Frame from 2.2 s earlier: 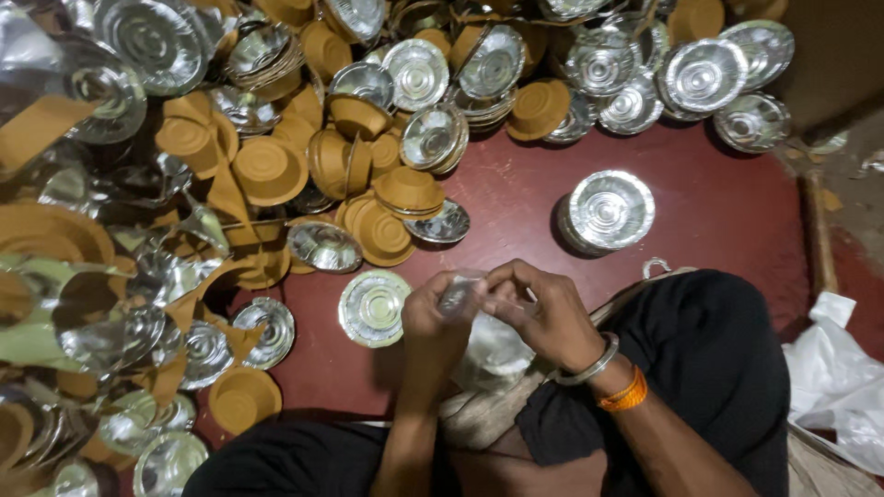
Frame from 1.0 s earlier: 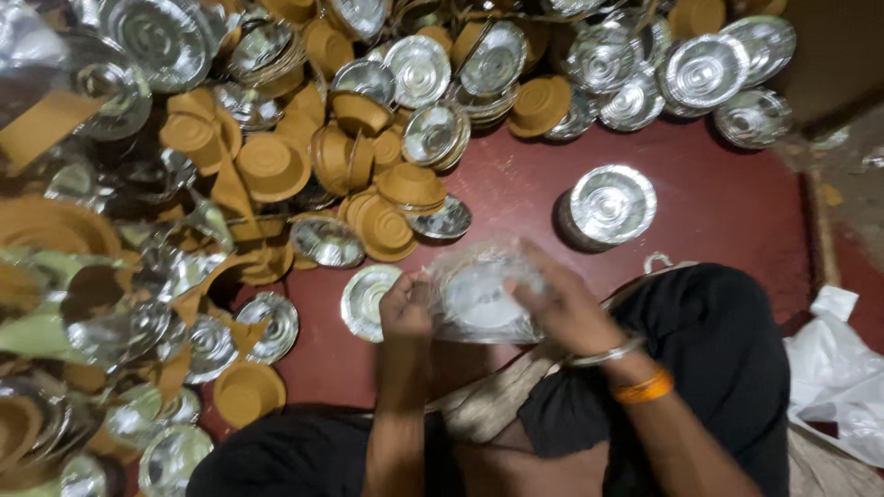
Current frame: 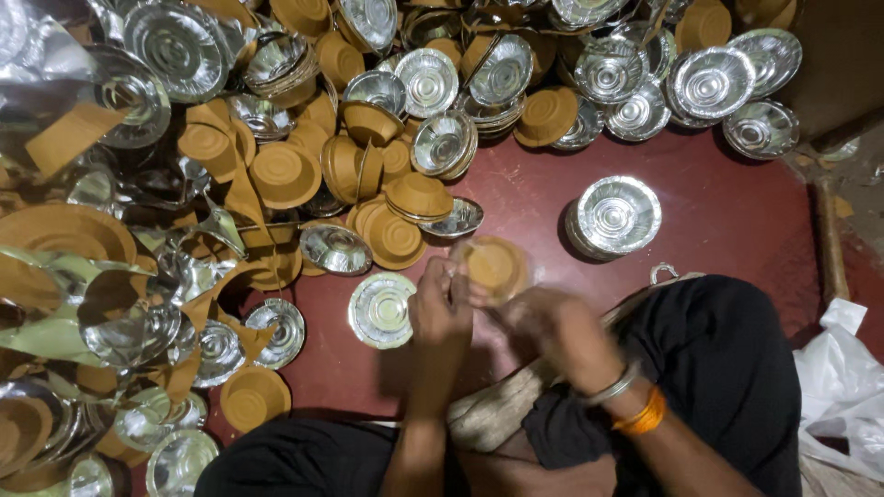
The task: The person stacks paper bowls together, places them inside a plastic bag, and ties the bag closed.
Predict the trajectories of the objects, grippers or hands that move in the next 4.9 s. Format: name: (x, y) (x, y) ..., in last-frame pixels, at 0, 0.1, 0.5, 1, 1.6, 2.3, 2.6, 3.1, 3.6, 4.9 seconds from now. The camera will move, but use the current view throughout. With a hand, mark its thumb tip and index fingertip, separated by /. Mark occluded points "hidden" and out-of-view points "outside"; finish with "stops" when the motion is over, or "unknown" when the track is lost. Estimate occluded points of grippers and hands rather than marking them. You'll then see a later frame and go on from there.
stack of foil-lined paper bowls: (490, 271) (487, 291) (506, 343) (512, 338) (505, 338) (504, 354) (502, 308) (521, 352) (521, 341) hidden
clear plastic bag: (486, 279) (489, 307) (503, 329) (511, 318) (508, 322) (500, 343) (494, 309) (517, 342) (517, 332) hidden
short stack of foil-lined paper bowls: (383, 309) (383, 309) (383, 309) (383, 309) (383, 309) (383, 309) (383, 309) (383, 309) (383, 309) (469, 287)
left hand: (471, 270)/(468, 271) (495, 282)/(487, 276) (492, 304)/(491, 297) (511, 292)/(500, 293) (506, 295)/(498, 296) (490, 285)/(485, 296) (457, 275)/(452, 291) (497, 314)/(491, 311) (494, 298)/(483, 299) unknown
right hand: (532, 307)/(517, 293) (518, 316)/(501, 304) (504, 332)/(492, 311) (512, 293)/(502, 283) (493, 333)/(491, 310) (513, 317)/(510, 304) (505, 336)/(500, 334) (508, 314)/(499, 295) (507, 303)/(499, 297) (513, 289)/(512, 261)

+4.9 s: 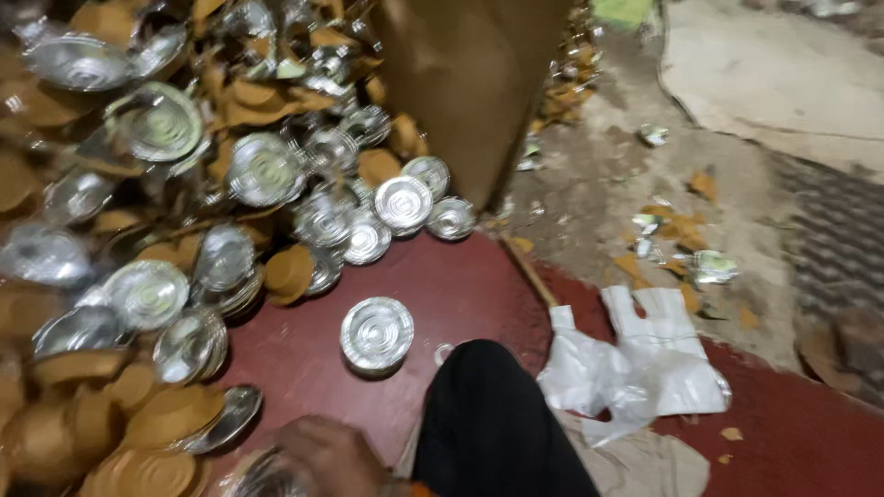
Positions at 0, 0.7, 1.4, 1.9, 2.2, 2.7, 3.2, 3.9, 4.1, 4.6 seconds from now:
short stack of foil-lined paper bowls: (269, 476) (250, 481) (248, 484) (245, 496) outside (282, 453) (293, 431) (334, 481) (321, 472) (321, 472)
bunch of white plastic bags: (587, 373) (587, 373) (587, 373) (587, 373) (587, 373) (587, 373) (587, 373) (587, 373) (587, 373) (411, 417)
right hand: (281, 469)/(268, 442) (278, 468)/(242, 466) (285, 466)/(243, 461) (269, 490)/(236, 477) (276, 485)/(236, 480) (292, 432)/(290, 403) (284, 409)/(293, 388) (344, 460)/(326, 428) (520, 386)/(523, 367) (423, 474)/(408, 452)

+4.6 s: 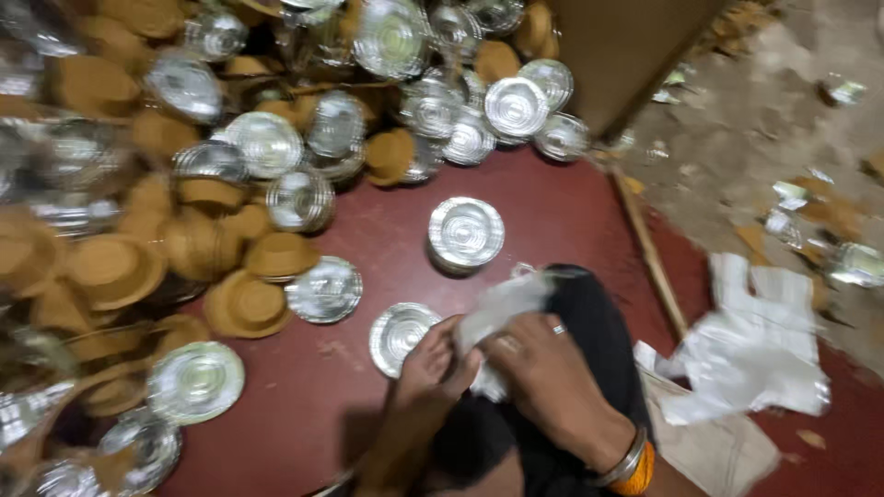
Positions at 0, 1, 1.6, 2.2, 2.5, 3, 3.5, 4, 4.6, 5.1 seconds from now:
short stack of foil-lined paper bowls: (405, 340) (405, 340) (405, 340) (405, 340) (405, 340) (405, 340) (385, 347) (374, 319) (387, 368) (380, 304)
clear plastic bag: hidden (377, 317) (382, 316) (396, 358) (406, 350) (403, 305) (379, 338) (396, 308) (394, 337) (373, 314)
bunch of white plastic bags: (500, 315) (432, 355) (625, 302) (623, 298) (623, 295) stops
left hand: (462, 344)/(464, 322) (331, 316)/(341, 325) (306, 300)/(332, 294) (316, 306)/(335, 317) (363, 317)/(360, 330) (387, 306)/(396, 310) (321, 310)/(335, 301) (344, 308)/(340, 311) (379, 311)/(377, 314) (335, 308)/(329, 315)
right hand: (514, 361)/(508, 337) (428, 315)/(421, 310) (654, 293)/(671, 259) (402, 328)/(405, 336) (416, 307)/(411, 319) (412, 309)/(409, 253) (416, 310)/(399, 286) (427, 298)/(427, 284) (397, 351)/(386, 336) (406, 336)/(391, 334)

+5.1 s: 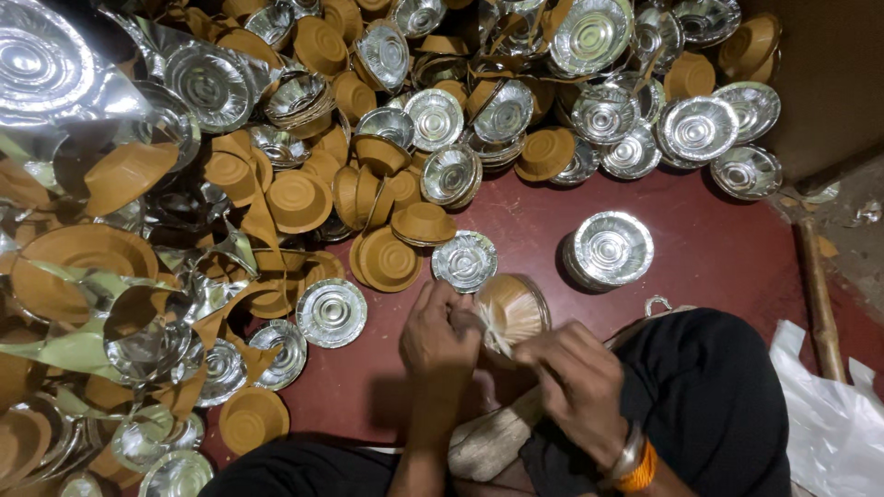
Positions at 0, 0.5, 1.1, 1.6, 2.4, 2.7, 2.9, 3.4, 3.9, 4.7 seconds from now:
short stack of foil-lined paper bowls: (508, 315) (514, 372) (543, 373) hidden hidden hidden hidden hidden hidden hidden
tall stack of foil-lined paper bowls: (609, 250) (609, 250) (609, 250) (609, 250) (595, 249) (520, 288) (500, 295) (487, 285) (471, 286) (468, 288)
clear plastic bag: (500, 323) (515, 357) (538, 336) hidden hidden hidden hidden hidden hidden hidden
left hand: (464, 305)/(457, 311) (511, 313)/(502, 325) (524, 332)/(512, 342) (461, 296)/(434, 268) (490, 305)/(479, 288) (516, 305)/(467, 267) (497, 295)/(470, 269) (498, 312)/(463, 252) (470, 300)/(430, 249) (465, 299)/(418, 253)
right hand: (530, 356)/(517, 350) (515, 343)/(512, 331) (547, 329)/(543, 317) unknown

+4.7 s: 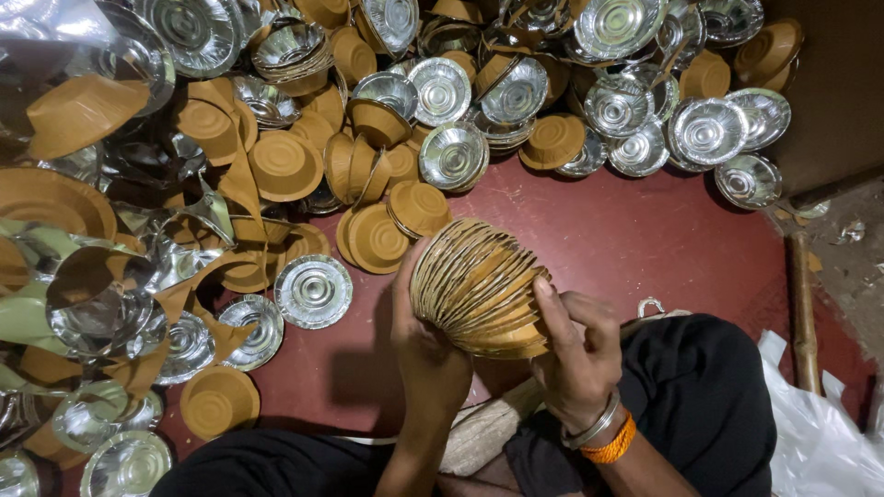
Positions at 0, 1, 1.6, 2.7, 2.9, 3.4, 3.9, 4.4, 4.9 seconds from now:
tall stack of foil-lined paper bowls: (481, 290) (479, 298) (524, 375) (531, 366) stops
small stack of foil-lined paper bowls: hidden hidden (429, 365) (389, 333) stops
clear plastic bag: hidden hidden hidden hidden hidden (488, 304) (512, 349) (517, 367) (507, 373)
bunch of white plastic bags: (815, 421) (815, 421) (815, 421) (552, 334) (552, 333) (564, 367) (827, 388) outside outside
left hand: (475, 302)/(426, 242) (476, 305)/(427, 246) (415, 350)/(400, 308) (525, 327)/(530, 316) (509, 315)/(508, 328) (528, 331)/(512, 340) (497, 300)/(497, 306) (505, 317)/(508, 314) (497, 295)/(493, 321)
right hand: (533, 315)/(543, 294) (519, 322)/(541, 308) (537, 353)/(524, 325) (580, 322)/(583, 291) (563, 315)/(553, 306) (566, 315)/(561, 319) (834, 392)/(850, 401) (531, 332)/(529, 293) (518, 318)/(503, 321)

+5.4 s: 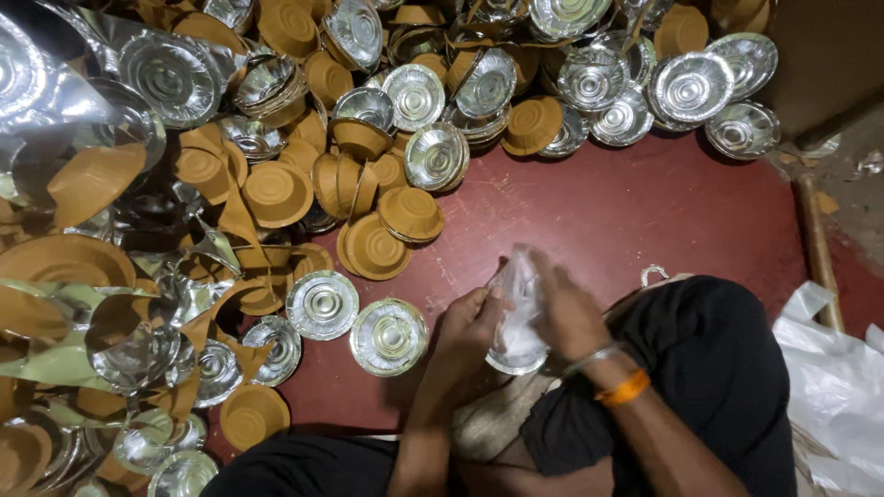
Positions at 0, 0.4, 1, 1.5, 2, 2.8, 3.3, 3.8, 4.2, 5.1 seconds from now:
tall stack of foil-lined paper bowls: (517, 347) (477, 308) (484, 290) (510, 353) (514, 356) (547, 352) (565, 350) hidden hidden hidden
small stack of foil-lined paper bowls: (388, 337) (388, 337) (388, 337) (388, 337) (388, 337) (388, 337) (388, 337) (391, 344) (394, 349) (396, 289)
clear plastic bag: (519, 304) (493, 302) (504, 288) (510, 336) (510, 341) (507, 325) (552, 344) hidden hidden hidden
left hand: (498, 300)/(508, 311) (433, 290)/(445, 285) (462, 290)/(454, 299) (506, 294)/(508, 300) (483, 296)/(476, 307) (493, 302)/(484, 309) (525, 330)/(521, 333) (495, 296)/(489, 293) (415, 339)/(414, 298) (381, 304)/(353, 313)
right hand: (523, 305)/(517, 254) (520, 293)/(506, 259) (537, 286)/(536, 272) (519, 299)/(507, 291) (527, 325)/(516, 307) (504, 329)/(498, 319) (569, 344)/(558, 307) outside (554, 276)/(549, 240) (501, 280)/(498, 255)

